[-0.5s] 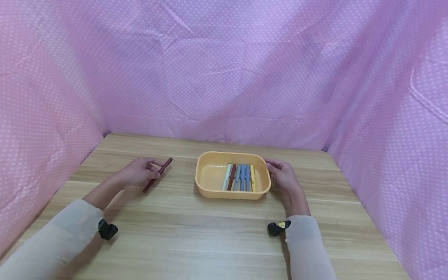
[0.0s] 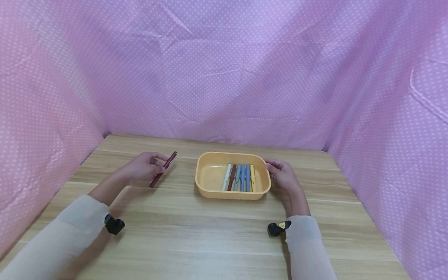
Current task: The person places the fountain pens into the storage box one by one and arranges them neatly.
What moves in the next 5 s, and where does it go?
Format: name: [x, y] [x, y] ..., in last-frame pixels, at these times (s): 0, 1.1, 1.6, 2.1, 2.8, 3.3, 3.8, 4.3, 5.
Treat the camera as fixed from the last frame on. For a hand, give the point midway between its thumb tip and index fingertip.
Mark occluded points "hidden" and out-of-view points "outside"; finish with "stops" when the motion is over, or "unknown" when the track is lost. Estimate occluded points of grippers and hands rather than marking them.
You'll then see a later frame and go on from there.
dark red fountain pen: [164, 169] [185, 164] [197, 163] [209, 160] [219, 164] [222, 169] [225, 173] [224, 178] [225, 181]
left hand: [163, 166] [184, 160] [195, 159] [208, 157] [218, 161] [222, 166] [225, 172] [222, 178] [224, 182]

